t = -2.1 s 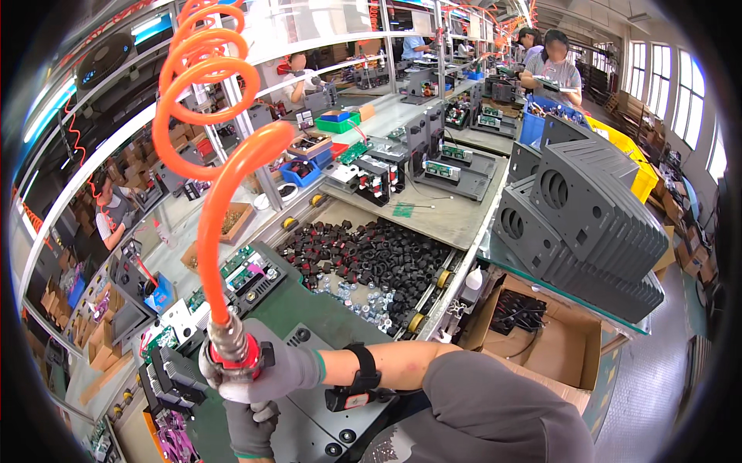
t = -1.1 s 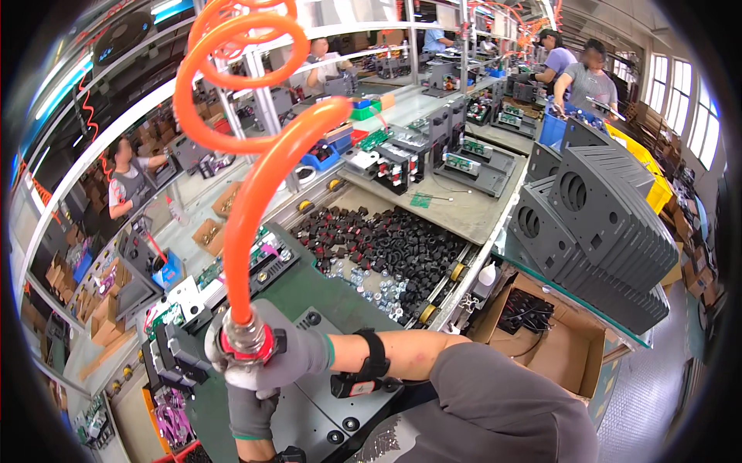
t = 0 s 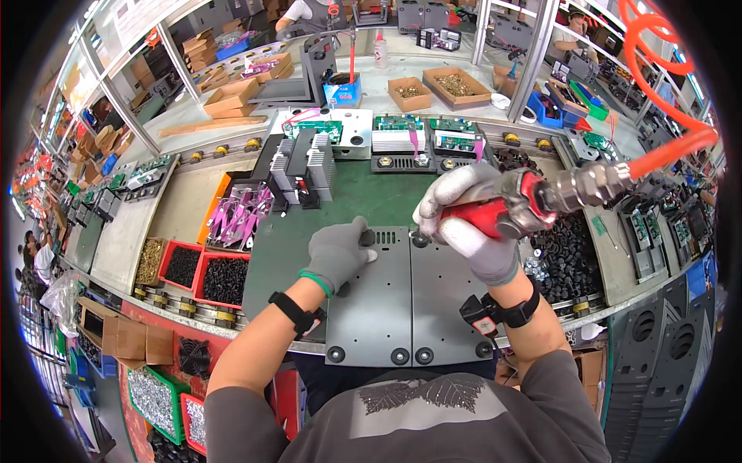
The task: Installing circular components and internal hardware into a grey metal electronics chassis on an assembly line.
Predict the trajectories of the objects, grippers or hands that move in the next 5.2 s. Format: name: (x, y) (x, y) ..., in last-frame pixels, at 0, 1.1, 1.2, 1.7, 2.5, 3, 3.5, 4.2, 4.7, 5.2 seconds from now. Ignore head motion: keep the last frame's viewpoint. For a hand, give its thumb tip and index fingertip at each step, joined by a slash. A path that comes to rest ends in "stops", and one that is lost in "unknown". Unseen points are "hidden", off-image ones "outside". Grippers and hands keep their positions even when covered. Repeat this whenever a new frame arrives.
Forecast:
red pneumatic screwdriver: (496, 213) (400, 189) (401, 184) (469, 215) (477, 239) (451, 221) (379, 186) (331, 188) (496, 184) (535, 237)
round black rubber foot: (368, 237) (389, 238) (391, 237) hidden hidden hidden hidden hidden (399, 239) (399, 239)
round black rubber foot: hidden hidden hidden hidden hidden (339, 288) (332, 258) (345, 240) stops
bunch of small silver screws: hidden hidden hidden hidden hidden hidden hidden hidden (293, 269) (297, 284)
left hand: (372, 252)/(355, 235) (397, 256)/(385, 244) (397, 250)/(385, 236) (370, 245)/(388, 252) (380, 244)/(392, 260) (349, 298)/(337, 277) (343, 269)/(336, 250) (352, 252)/(340, 242) (275, 248)/(298, 242) (289, 264)/(301, 253)
right hand: (439, 226)/(445, 202) (376, 211)/(378, 199) (375, 207)/(377, 196) (411, 239)/(413, 207) (413, 264)/(414, 231) (394, 245)/(395, 217) (341, 210)/(341, 190) (309, 212)/(310, 200) (481, 179)/(477, 163) (511, 244)/(515, 227)

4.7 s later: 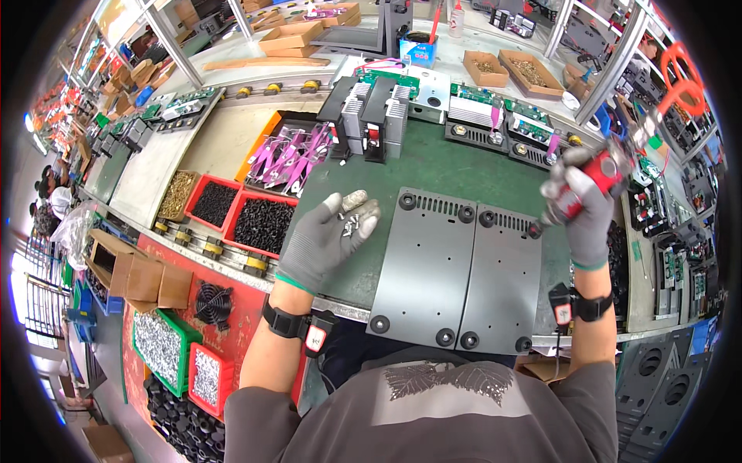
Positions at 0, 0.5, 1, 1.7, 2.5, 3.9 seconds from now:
red pneumatic screwdriver: (586, 185) (594, 245) (598, 248) (600, 245) (603, 246) (597, 245)
bunch of small silver screws: (351, 223) (350, 240) (353, 229) stops
left hand: (332, 197)/(359, 195) (344, 217)/(358, 207) (328, 208)/(339, 202) (350, 223)/(343, 222) (332, 226)/(324, 216) (312, 238)/(302, 227)
right hand: (575, 176)/(571, 159) (570, 245)/(578, 230) (573, 248)/(581, 232) (581, 242)/(586, 226) (582, 246)/(586, 228) (571, 249)/(578, 233)

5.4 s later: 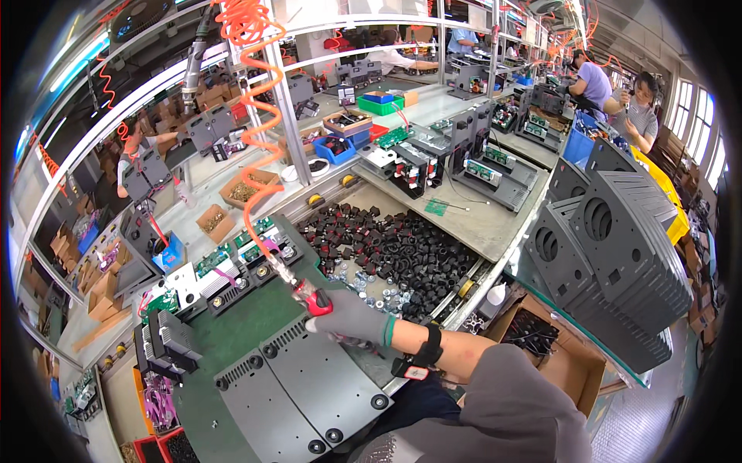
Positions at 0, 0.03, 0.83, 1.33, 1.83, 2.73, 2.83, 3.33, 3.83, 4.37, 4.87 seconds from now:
red pneumatic screwdriver: (322, 307) (323, 308) (346, 341) (341, 352) (345, 342) (366, 343) (374, 338) (417, 355) (409, 358) (372, 325) (368, 280)
grey L-shaped metal chassis: (267, 414) (267, 414) (261, 421) (230, 450) (233, 407) (234, 408) (234, 408) (234, 408) (239, 400) (240, 386) (237, 397)
grey L-shaped metal chassis: (325, 382) (325, 382) (325, 382) (325, 382) (325, 382) (352, 379) (343, 383) (345, 353) (338, 353) (299, 341) (289, 349)
left hand: outside outside outside/(301, 462) outside outside (323, 458)/(292, 452) (320, 443)/(290, 431) (336, 451)/(341, 440) (280, 439)/(272, 433) (308, 401)/(297, 398) (304, 419)/(291, 404)
right hand: (313, 327)/(317, 322) (315, 330)/(320, 325) (335, 351)/(340, 351) (341, 344)/(344, 344) (339, 347)/(343, 350) (360, 330)/(354, 324) (371, 324)/(361, 313) (415, 363)/(396, 343) (402, 385)/(385, 362) (364, 335)/(359, 324) (371, 278)/(383, 268)

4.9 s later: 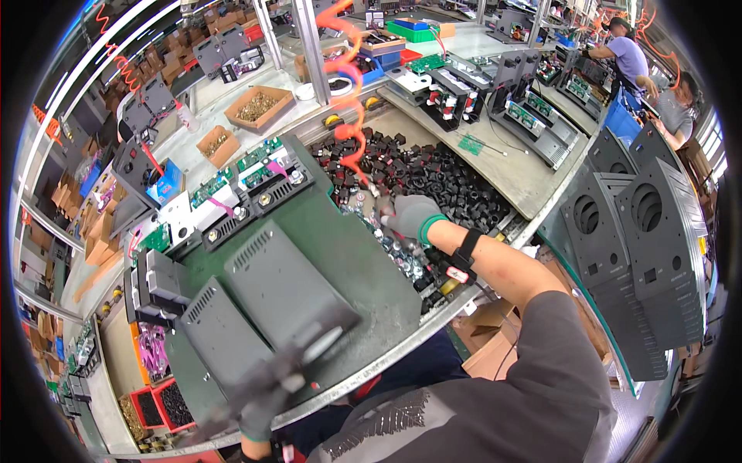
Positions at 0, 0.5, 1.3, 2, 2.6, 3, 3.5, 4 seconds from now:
grey L-shaped metal chassis: (228, 353) (227, 320) stops
grey L-shaped metal chassis: (290, 299) (302, 295) (300, 292) (298, 321) (298, 292) (292, 284) (285, 280) (293, 288)
red rocker switch: hidden hidden hidden (372, 320) (329, 316) (315, 322) (315, 308) (309, 317)
left hand: (301, 377)/(289, 358) (299, 385)/(303, 370) (300, 366)/(289, 354) (272, 361)/(263, 310) (329, 370)/(314, 304) (314, 332)/(291, 300) (320, 340)/(295, 285) (319, 438)/(280, 354)
right hand: (390, 215)/(404, 205) (419, 156)/(406, 148) (405, 144)/(403, 134) (364, 336)/(359, 296) (305, 332)/(334, 302) (328, 317)/(347, 280) (326, 317)/(336, 273) (335, 386)/(285, 372)

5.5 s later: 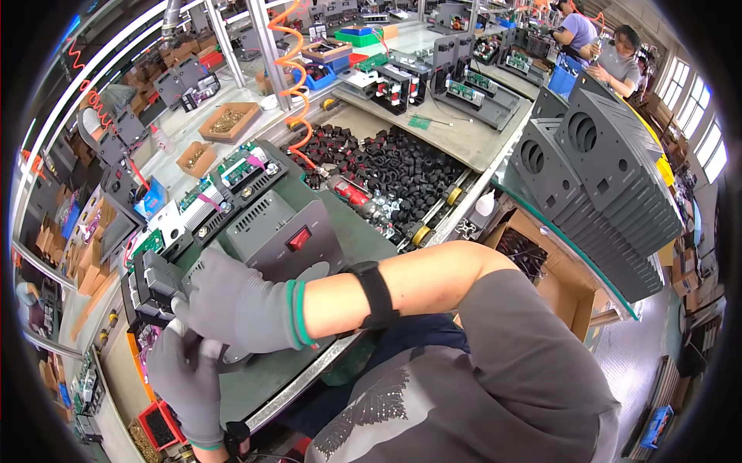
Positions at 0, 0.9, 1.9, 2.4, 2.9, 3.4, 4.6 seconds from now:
grey L-shaped metal chassis: (215, 341) (224, 308) (224, 308) (224, 308) (224, 308) (224, 308) (203, 338)
handful of black round plastic parts: hidden hidden (395, 251) (355, 296) (300, 340) (280, 353) hidden
left hand: (221, 336)/(189, 324) (391, 297)/(386, 283) (371, 227)/(400, 228) (356, 288)/(364, 278) (315, 343)/(299, 325) (289, 354)/(278, 341) (163, 382)/(150, 375)
right hand: (221, 330)/(198, 297) (404, 200)/(394, 194) (386, 203)/(391, 200) (378, 197)/(376, 196) (365, 224)/(363, 213) (364, 221)/(357, 225) (172, 330)/(165, 340)

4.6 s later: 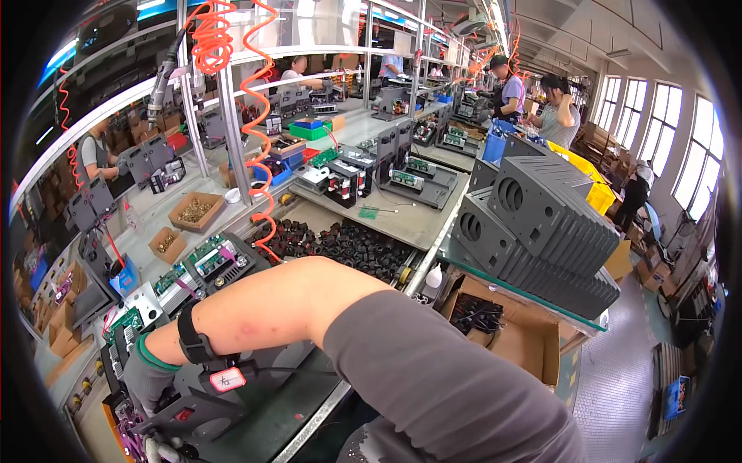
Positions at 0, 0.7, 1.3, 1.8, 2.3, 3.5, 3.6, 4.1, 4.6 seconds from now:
grey L-shaped metal chassis: (191, 411) (193, 417) (192, 420) (193, 420) (196, 421) (192, 420) (194, 419) (193, 377) (193, 377)
handful of black round plastic parts: hidden hidden hidden hidden hidden hidden hidden (250, 424) (256, 397)
left hand: (160, 446)/(143, 439) (156, 443)/(147, 437) (160, 440)/(144, 436) (164, 442)/(143, 437) (170, 439)/(153, 435) outside/(161, 455) outside/(185, 458) (256, 430)/(245, 412) (264, 376)/(244, 367)
right hand: (159, 403)/(151, 412) (146, 429)/(147, 417) (151, 431)/(152, 420) (147, 429)/(150, 415) (149, 432)/(153, 422) (143, 424)/(150, 421) (131, 423)/(146, 425) (239, 255)/(239, 255) (324, 336)/(316, 334)

